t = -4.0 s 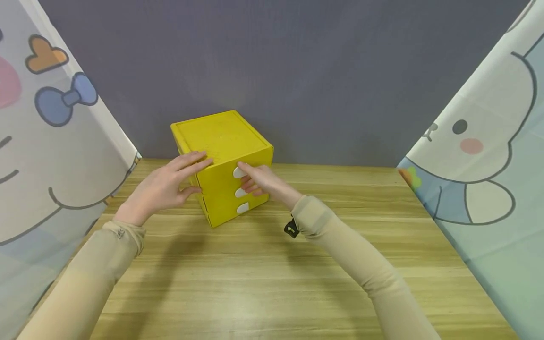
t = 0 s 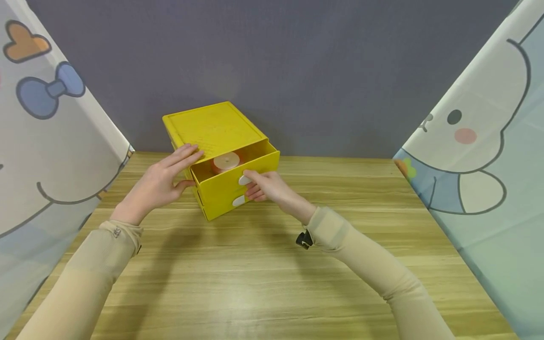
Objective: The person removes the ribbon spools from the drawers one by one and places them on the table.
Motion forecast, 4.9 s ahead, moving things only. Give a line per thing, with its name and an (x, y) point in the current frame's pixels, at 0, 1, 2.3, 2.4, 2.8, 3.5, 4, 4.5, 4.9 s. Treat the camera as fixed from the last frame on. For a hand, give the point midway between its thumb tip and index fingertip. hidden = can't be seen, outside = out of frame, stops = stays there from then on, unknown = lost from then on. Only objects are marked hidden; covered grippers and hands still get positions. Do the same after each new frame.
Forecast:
yellow plastic drawer with white handle: (237, 173) (239, 175) (240, 177) (240, 177) (240, 178) (241, 180) (243, 181) stops
right hand: (241, 181) (244, 186) (246, 189) (247, 190) (249, 191) (251, 195) (254, 197) (256, 201) (259, 205)

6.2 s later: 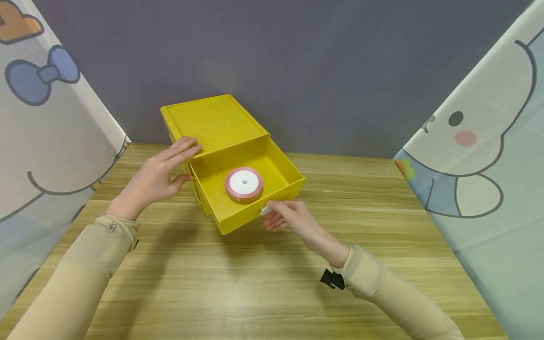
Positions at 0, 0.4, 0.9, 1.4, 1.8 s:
right hand: (264, 213) (265, 212) (283, 212) (287, 192) unknown

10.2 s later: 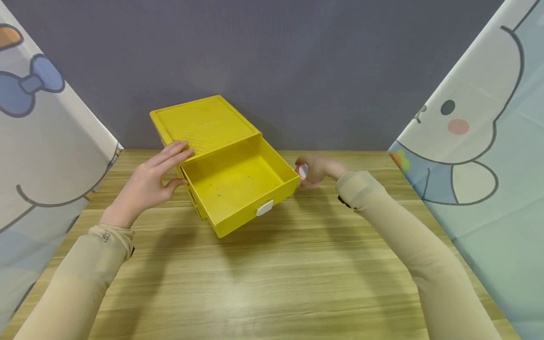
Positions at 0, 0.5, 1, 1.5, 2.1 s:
pink ribbon spool with white center: (305, 173) (305, 182) (306, 186) (306, 189) (305, 191)
right hand: (298, 177) (300, 185) (300, 190) (299, 193) (298, 194)

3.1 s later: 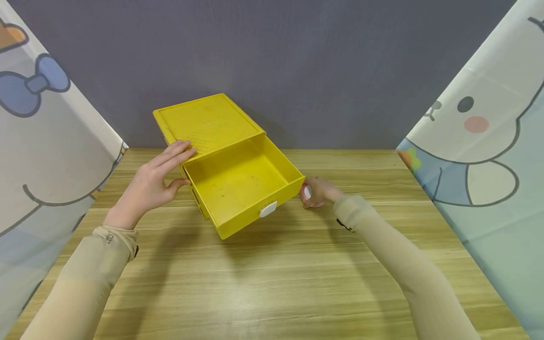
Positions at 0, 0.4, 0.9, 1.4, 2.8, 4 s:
right hand: (302, 197) (303, 195) (306, 195) (310, 195) (293, 210) (271, 217)

